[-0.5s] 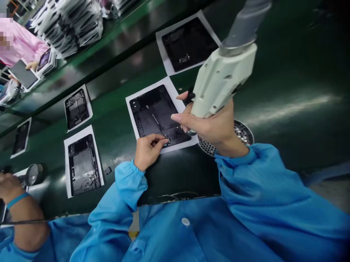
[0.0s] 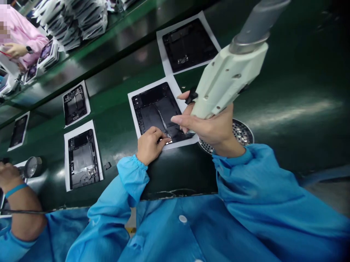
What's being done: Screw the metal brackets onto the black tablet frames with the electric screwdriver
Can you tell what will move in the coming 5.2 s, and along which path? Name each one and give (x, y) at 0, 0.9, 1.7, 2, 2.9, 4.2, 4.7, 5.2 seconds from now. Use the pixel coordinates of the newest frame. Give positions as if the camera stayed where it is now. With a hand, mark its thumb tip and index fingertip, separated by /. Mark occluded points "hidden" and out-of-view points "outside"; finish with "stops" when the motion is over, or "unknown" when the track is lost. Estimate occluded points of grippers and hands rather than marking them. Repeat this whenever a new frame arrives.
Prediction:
white electric screwdriver: (229, 80) (186, 121) (349, 55) (336, 58) (186, 103) hidden hidden (202, 119)
black tablet frame on white sheet: (160, 114) (160, 114) (160, 114) (160, 114) (160, 114) (160, 114) (160, 114) (130, 121)
left hand: (169, 138)/(165, 139) (164, 140)/(163, 139) (159, 130)/(157, 119) (159, 130)/(157, 120) (163, 147)/(165, 139) (148, 140)/(146, 154) (147, 139)/(144, 145) (111, 130)/(107, 134)
right hand: (172, 118)/(180, 104) (153, 135)/(155, 128) (235, 92)/(253, 77) (234, 91)/(251, 80) (151, 127)/(158, 125) unknown

